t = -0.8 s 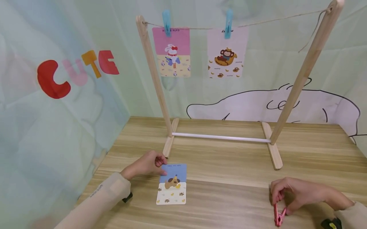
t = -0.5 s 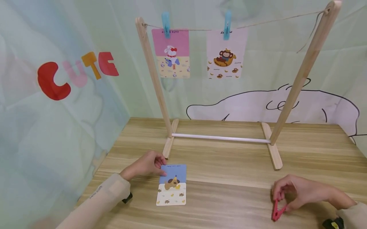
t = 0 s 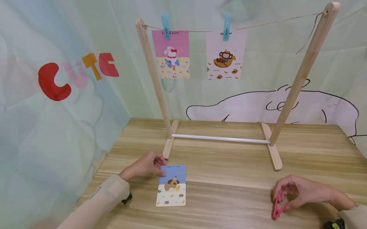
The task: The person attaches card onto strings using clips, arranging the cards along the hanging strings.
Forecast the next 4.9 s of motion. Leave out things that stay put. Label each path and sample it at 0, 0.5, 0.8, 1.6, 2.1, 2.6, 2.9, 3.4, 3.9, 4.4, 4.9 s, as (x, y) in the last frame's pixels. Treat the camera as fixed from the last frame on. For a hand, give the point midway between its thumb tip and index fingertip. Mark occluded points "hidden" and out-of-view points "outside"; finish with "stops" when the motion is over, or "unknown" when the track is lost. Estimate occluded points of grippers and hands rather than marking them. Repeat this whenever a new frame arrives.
blue and white dog card: (171, 185) (172, 184) (172, 182) (179, 175) (183, 170) (189, 167) (192, 165) (200, 159) (209, 151) (217, 144) (221, 140)
red clothespin: (278, 209) (277, 203) (276, 200) (281, 191) (282, 185) (283, 179) (285, 175) (287, 166) (290, 157) (293, 146) (294, 136)
left hand: (159, 169) (158, 167) (159, 164) (165, 158) (169, 154) (174, 151) (178, 149) (185, 143) (193, 136) (200, 129) (205, 124)
right hand: (273, 201) (274, 197) (274, 194) (278, 185) (279, 180) (279, 173) (281, 169) (283, 160) (286, 151) (290, 141) (291, 131)

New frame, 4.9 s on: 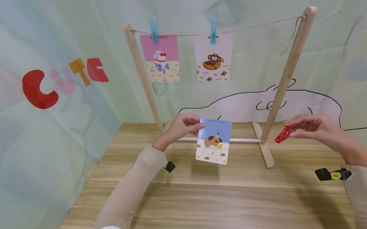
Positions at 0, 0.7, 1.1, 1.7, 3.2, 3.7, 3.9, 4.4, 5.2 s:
blue and white dog card: (214, 141) (218, 138) (220, 135) (226, 131) (236, 114) (242, 107) (246, 103) (251, 94) (254, 83)
red clothespin: (283, 134) (285, 127) (284, 124) (282, 117) (283, 102) (283, 95) (283, 90) (287, 82) (292, 71)
left hand: (197, 126) (201, 122) (203, 120) (208, 116) (217, 99) (222, 90) (225, 85) (229, 77) (232, 67)
right hand: (280, 130) (281, 123) (281, 120) (279, 113) (282, 97) (282, 89) (283, 86) (287, 78) (292, 67)

